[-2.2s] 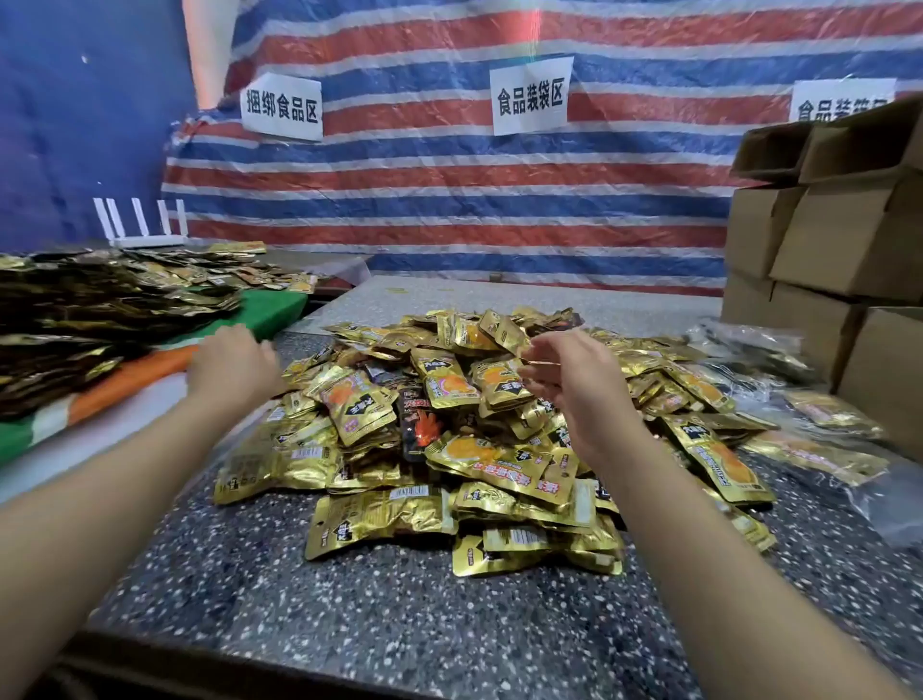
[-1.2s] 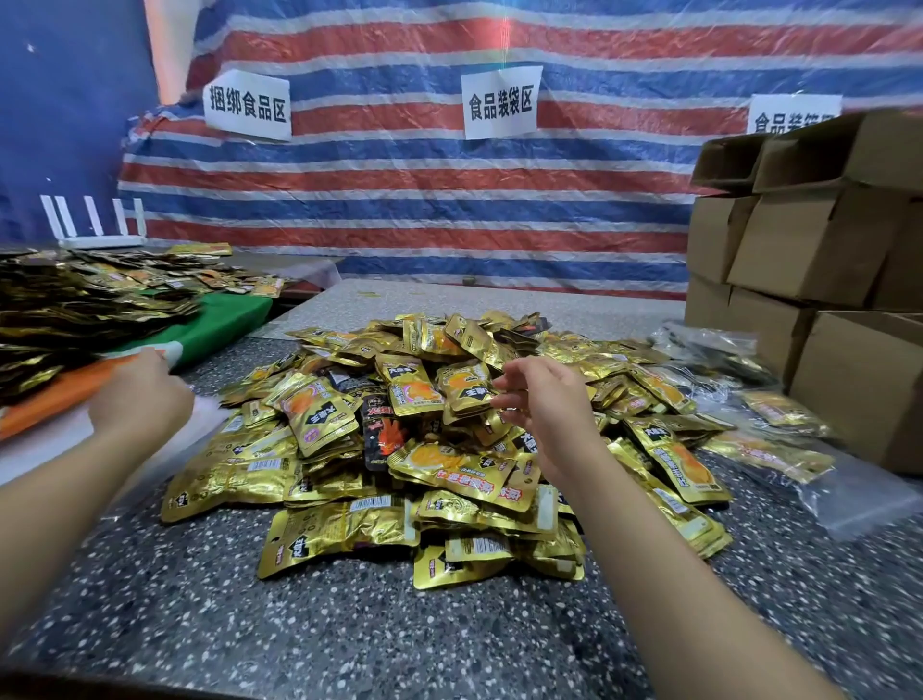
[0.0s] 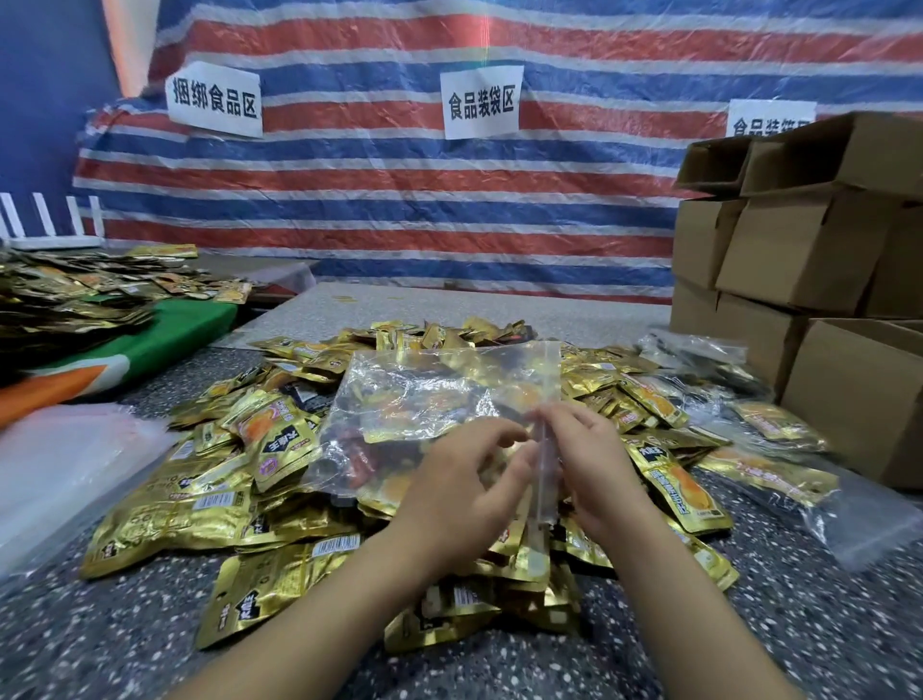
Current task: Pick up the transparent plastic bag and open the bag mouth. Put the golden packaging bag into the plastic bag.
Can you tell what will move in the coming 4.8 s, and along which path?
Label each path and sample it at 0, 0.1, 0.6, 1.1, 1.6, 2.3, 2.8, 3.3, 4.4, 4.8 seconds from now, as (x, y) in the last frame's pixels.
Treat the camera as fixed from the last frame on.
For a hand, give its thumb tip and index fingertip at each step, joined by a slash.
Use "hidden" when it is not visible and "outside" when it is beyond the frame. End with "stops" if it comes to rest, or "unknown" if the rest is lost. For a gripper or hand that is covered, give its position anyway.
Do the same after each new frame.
transparent zip plastic bag: (440, 426) (436, 429) (413, 442) (409, 446) (412, 462) (448, 445) (444, 430) (443, 433) (450, 424) (427, 414)
golden snack packet: hidden hidden hidden hidden hidden hidden hidden hidden (578, 315) (487, 377)
left hand: (536, 442)/(535, 438) (514, 432)/(514, 436) (494, 431)/(484, 443) (508, 454)/(486, 469) (515, 474)/(491, 494) (467, 424)/(477, 397) (518, 488)/(505, 472) (440, 390)/(423, 432) (443, 419)/(435, 444) (431, 410)/(438, 421)
right hand: (534, 407)/(519, 424) (529, 409)/(508, 421) (499, 420)/(482, 422) (490, 440)/(488, 451) (482, 456)/(490, 468) (533, 409)/(531, 432) (526, 421)/(516, 428) (569, 400)/(560, 416) (584, 314)/(573, 320) (496, 398)/(482, 356)

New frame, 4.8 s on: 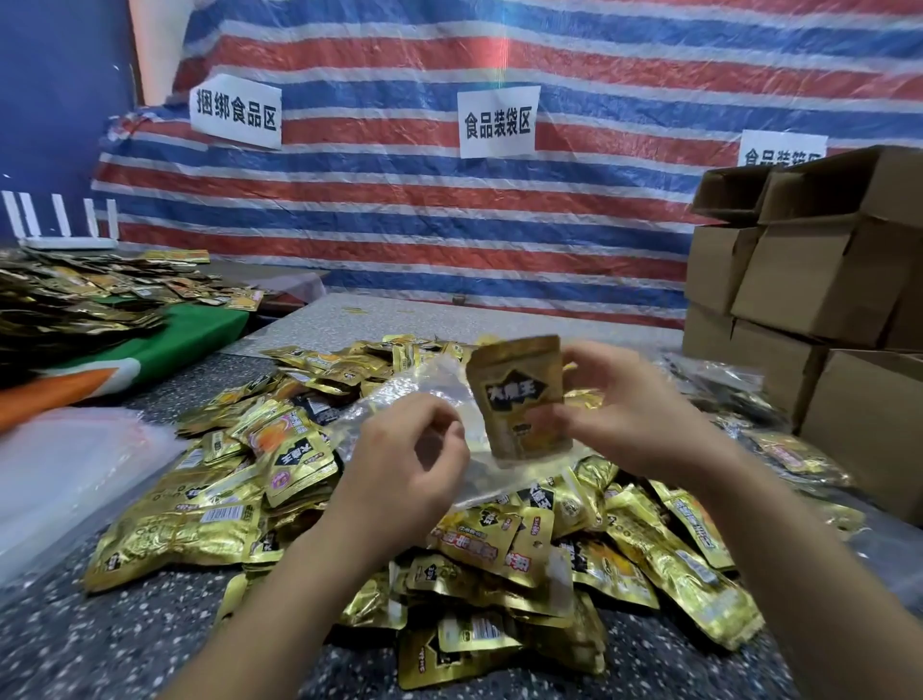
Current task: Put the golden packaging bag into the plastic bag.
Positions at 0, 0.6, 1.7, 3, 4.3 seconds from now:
transparent zip plastic bag: (454, 433) (484, 483) (519, 444) (489, 394) (469, 408)
golden snack packet: (519, 397) (527, 447) (499, 494) (443, 455) (433, 463)
left hand: (459, 429)/(465, 440) (467, 394)/(473, 391) (478, 317)/(507, 351) (477, 283)/(485, 301) (464, 274)/(472, 298)
right hand: (527, 419)/(515, 375) (543, 458)/(534, 443) (563, 333)/(582, 389) (498, 348)/(495, 339) (497, 268)/(498, 251)

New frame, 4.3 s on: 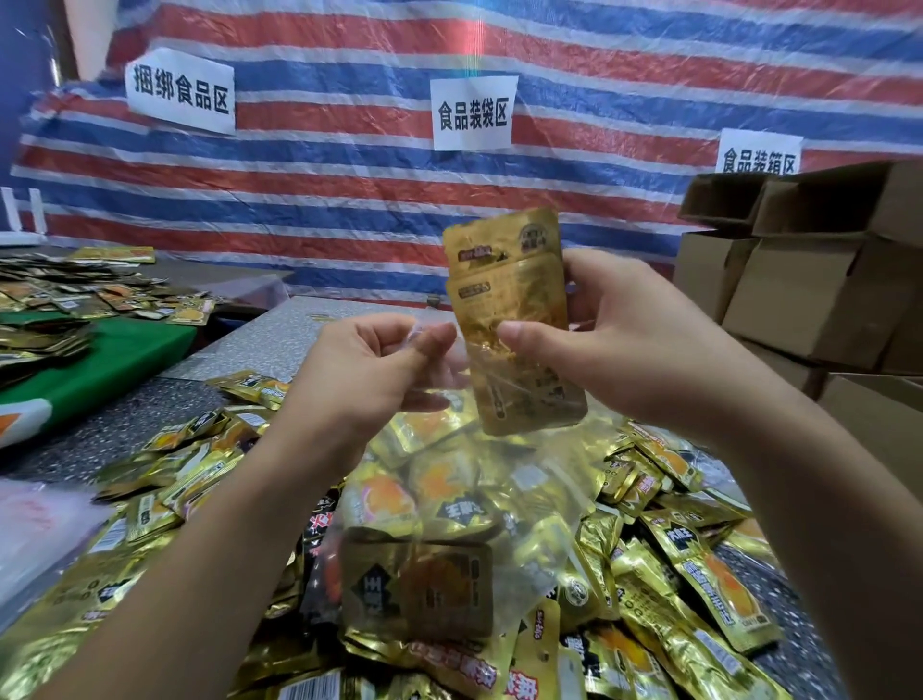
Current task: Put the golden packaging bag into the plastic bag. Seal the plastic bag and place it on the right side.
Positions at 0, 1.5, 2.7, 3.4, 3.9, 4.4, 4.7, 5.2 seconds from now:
transparent zip plastic bag: (461, 505) (478, 467) (483, 466) (494, 462) (491, 460) (505, 466) (486, 459) (486, 460)
golden snack packet: (417, 589) (424, 588) (418, 576) (423, 573) (423, 572) (433, 572) (411, 583) (392, 593)
golden snack packet bundle: (513, 320) (482, 523) (483, 522) (491, 524) (491, 520) (501, 553) (488, 548) (474, 556)
left hand: (452, 329)/(462, 356) (405, 248)/(467, 309) (426, 261)/(453, 302) (427, 257)/(451, 299) (432, 255)/(454, 301) (432, 270)/(449, 335) (399, 253)/(426, 322) (378, 239)/(410, 306)
right hand: (495, 325)/(496, 299) (512, 330)/(537, 349) (433, 283)/(452, 309) (434, 287)/(450, 314) (437, 284)/(452, 313) (475, 321)/(488, 345) (535, 340)/(542, 371) (591, 394)/(595, 412)

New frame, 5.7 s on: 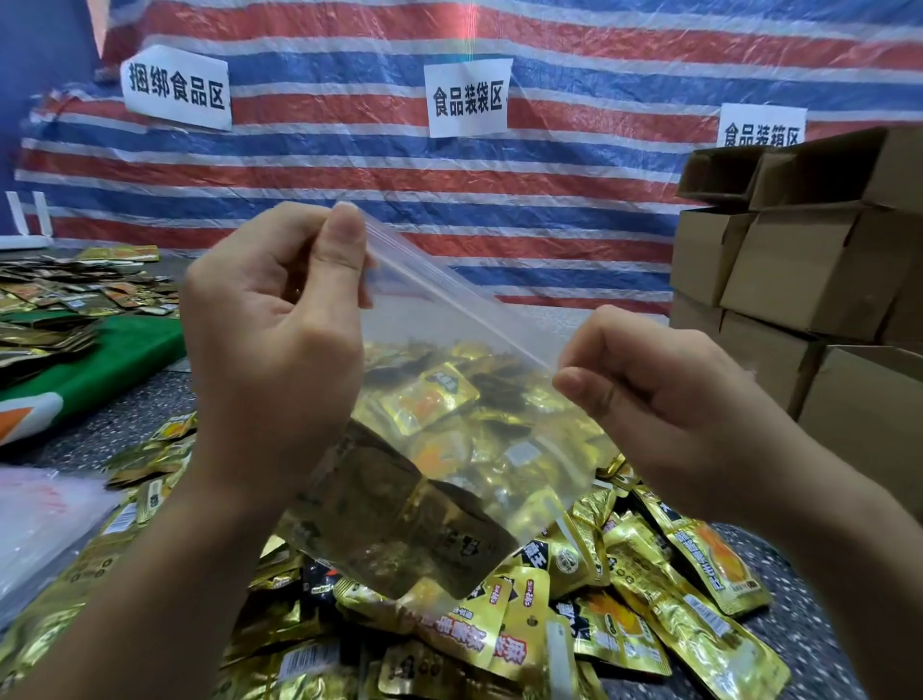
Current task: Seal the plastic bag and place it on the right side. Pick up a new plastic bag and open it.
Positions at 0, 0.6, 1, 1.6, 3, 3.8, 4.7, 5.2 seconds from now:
transparent zip plastic bag: (440, 411) (430, 468) (590, 315) (683, 433) (696, 456) stops
golden snack packet: (358, 541) (387, 567) (529, 350) (679, 436) hidden hidden hidden hidden
golden snack packet bundle: (418, 505) (424, 554) (546, 314) (689, 427) (687, 443) stops
transparent zip bag with red line: hidden hidden hidden hidden hidden (355, 545) (407, 587) (407, 595)
left hand: (337, 204)/(367, 277) (447, 251)/(452, 301) (485, 283)/(447, 207) (528, 361)/(525, 379) (51, 498)/outside (470, 540)/(489, 477) (546, 641)/(531, 668) (560, 678)/(487, 690)
right hand: (548, 372)/(568, 395) (401, 470)/(407, 440) (621, 310)/(601, 307) (696, 422)/(672, 436) (540, 541)/(538, 559) (567, 509)/(531, 551) (519, 616)/(530, 639) (505, 629)/(524, 690)

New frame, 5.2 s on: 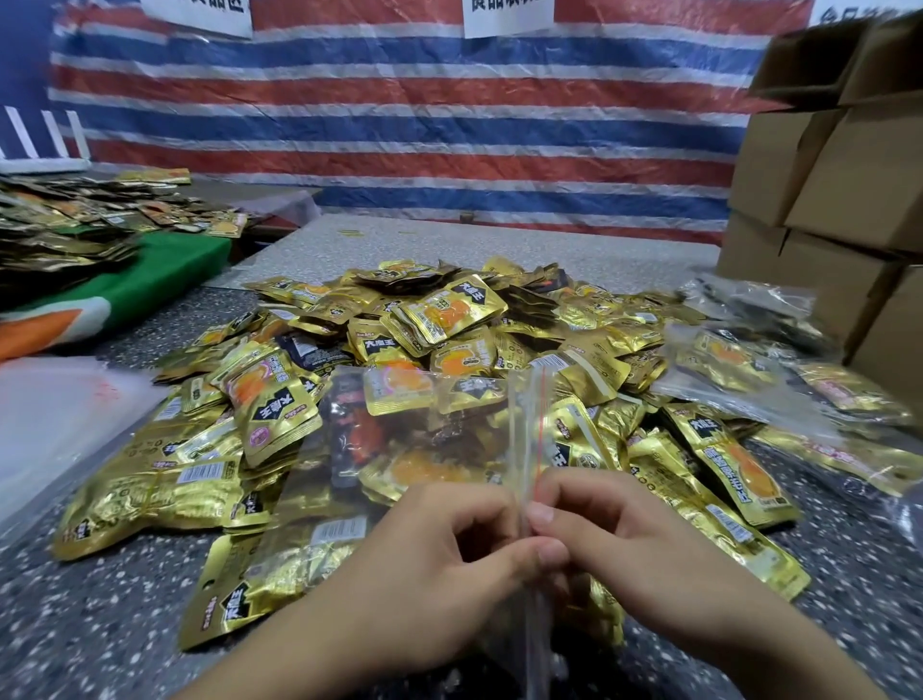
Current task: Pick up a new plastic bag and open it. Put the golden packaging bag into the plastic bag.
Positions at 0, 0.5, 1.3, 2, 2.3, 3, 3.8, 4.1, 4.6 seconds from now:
transparent zip bag with red line: (425, 469) (441, 482) (459, 476) (461, 614) (446, 654) (476, 620) (453, 647) (466, 638) (519, 622)
golden snack packet bundle with black logo: (467, 372) (467, 372) (467, 372) (467, 372) (463, 386) (612, 410) (569, 548) (576, 562) (601, 623)
left hand: (573, 547)/(501, 559) (549, 493)/(507, 560) (589, 688)/(518, 552) (440, 573)/(402, 595) (425, 578)/(400, 610) (454, 483)/(419, 541) (446, 484)/(434, 524) (426, 482)/(450, 439) (452, 464)/(489, 425)
right hand: (521, 505)/(536, 556) (526, 487)/(549, 538) (548, 463)/(555, 515) (503, 300)/(537, 341) (445, 363)/(500, 331) (615, 415)/(583, 348) (586, 541)/(549, 509) (580, 545)/(581, 542) (580, 541)/(621, 553)

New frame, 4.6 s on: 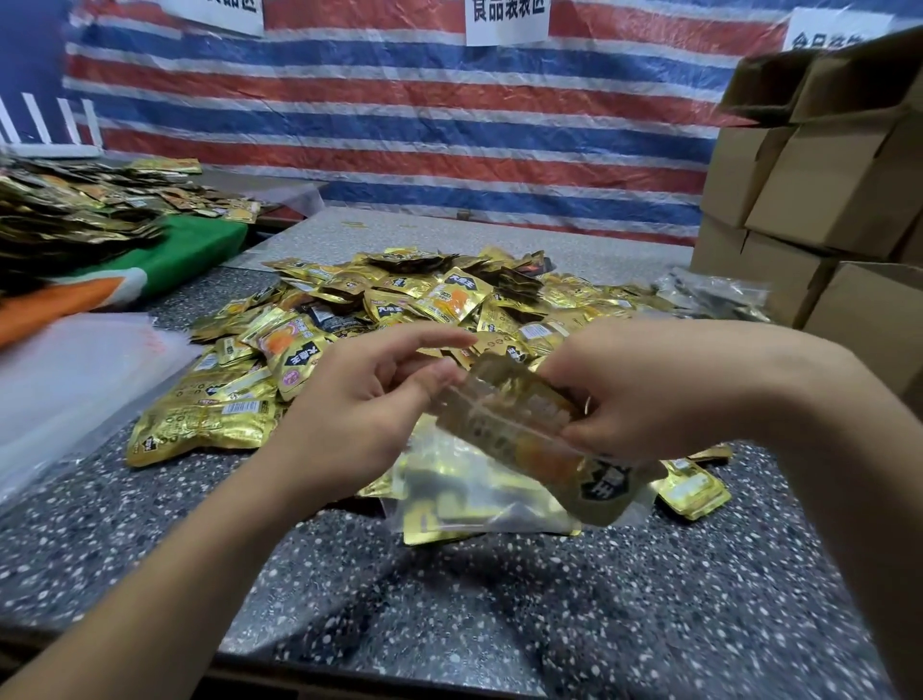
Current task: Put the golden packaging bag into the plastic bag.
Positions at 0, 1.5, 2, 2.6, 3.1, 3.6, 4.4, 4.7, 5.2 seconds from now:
transparent zip bag with red line: (498, 469) (493, 356) (497, 393) (465, 434) (455, 459) (461, 477) (472, 463) (460, 464) (455, 485)
golden snack packet bundle with black logo: (548, 445) (489, 447) (480, 462) (450, 508) (434, 512) (431, 532) (435, 531) (429, 529) (423, 538)
golden snack packet bundle with red lettering: hidden hidden (466, 411) (466, 411) hidden hidden (559, 219) (540, 272) (504, 365)
left hand: (454, 369)/(481, 337) (397, 170)/(460, 241) (442, 262)/(471, 297) (408, 292)/(434, 324) (392, 353)/(409, 360) (402, 360)/(418, 367) (431, 332)/(443, 336) (431, 325)/(439, 335) (426, 328)/(451, 349)
right hand: (542, 425)/(570, 431) (535, 274)/(557, 294) (525, 300)/(539, 317) (496, 309)/(499, 331) (479, 378)/(502, 399) (476, 400)/(486, 416) (560, 241)/(545, 227) (523, 318)/(524, 280) (497, 371)/(491, 351)

